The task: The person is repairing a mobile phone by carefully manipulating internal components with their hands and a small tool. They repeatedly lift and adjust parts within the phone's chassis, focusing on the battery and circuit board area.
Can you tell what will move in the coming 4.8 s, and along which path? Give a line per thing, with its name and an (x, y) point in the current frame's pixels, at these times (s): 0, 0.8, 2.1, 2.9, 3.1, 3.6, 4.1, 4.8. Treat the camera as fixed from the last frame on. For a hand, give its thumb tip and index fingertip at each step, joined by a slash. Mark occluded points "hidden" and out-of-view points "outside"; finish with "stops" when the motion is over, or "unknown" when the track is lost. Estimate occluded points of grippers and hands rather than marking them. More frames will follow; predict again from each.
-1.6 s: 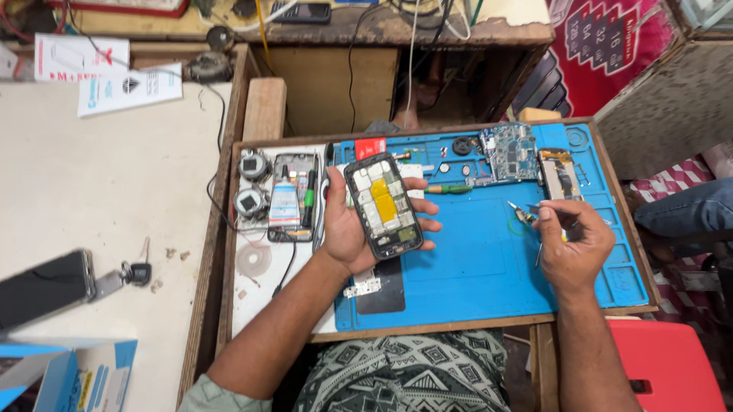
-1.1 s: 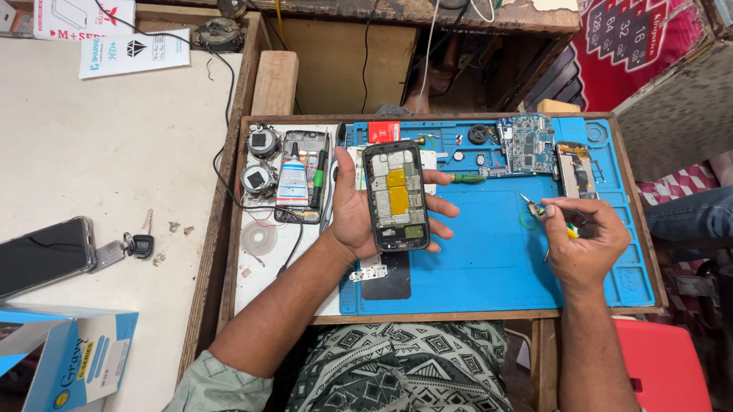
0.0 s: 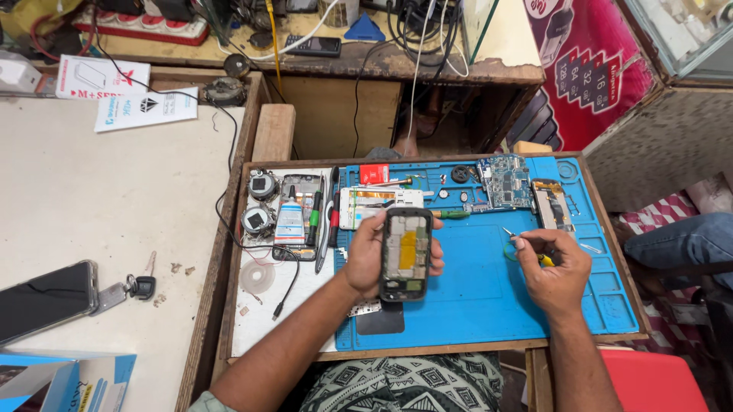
opened black phone with yellow tape inside: (405, 254) (407, 260) (429, 284) stops
left hand: (385, 207)/(442, 222) (383, 210)/(439, 215) (425, 223)/(468, 254) (408, 214)/(465, 252) (410, 216)/(463, 254) (409, 218)/(469, 253) (419, 227)/(468, 250) (416, 228)/(458, 267)
right hand: (519, 239)/(524, 234) (503, 243)/(504, 236) (450, 260)/(453, 253) (438, 265)/(445, 260) (437, 267)/(443, 263) (451, 250)/(459, 248) (455, 245)/(465, 245) (444, 262)/(449, 258)

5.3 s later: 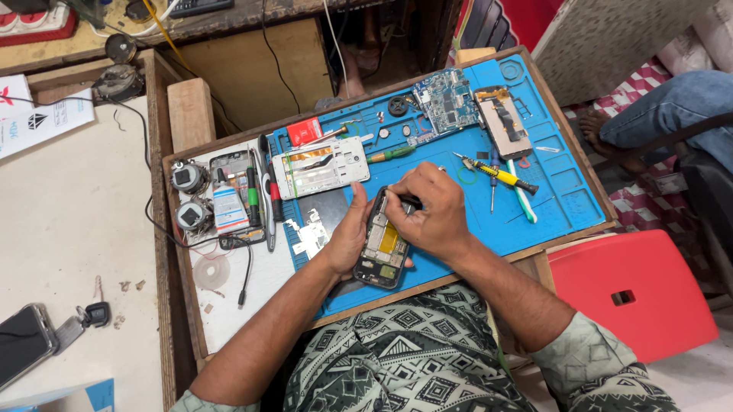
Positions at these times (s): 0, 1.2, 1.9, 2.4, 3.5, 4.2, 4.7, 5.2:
left hand: (352, 185)/(411, 203) (339, 185)/(413, 202) (310, 180)/(416, 190) (304, 181)/(413, 190) (358, 247)/(382, 187) (372, 259)/(385, 202) (366, 264)/(376, 205) (370, 261)/(376, 209)
right hand: (390, 196)/(397, 193) (393, 194)/(399, 191) (431, 171)/(432, 171) (428, 175)/(430, 173) (403, 195)/(402, 188) (387, 225)/(379, 217) (378, 247)/(371, 240) (376, 243)/(379, 237)

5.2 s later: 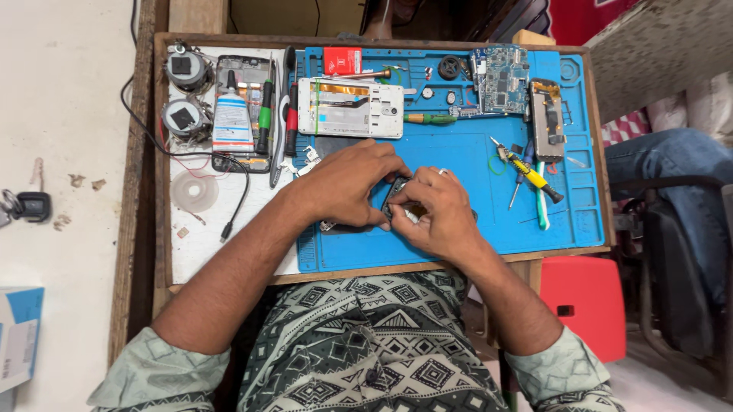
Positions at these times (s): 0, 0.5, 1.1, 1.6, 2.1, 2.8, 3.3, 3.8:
right hand: (393, 212)/(400, 206) (401, 190)/(405, 183) (396, 220)/(395, 213) (398, 203)/(403, 199) (404, 190)/(408, 185) (396, 218)/(397, 213) (399, 203)/(405, 200) (394, 220)/(399, 215)

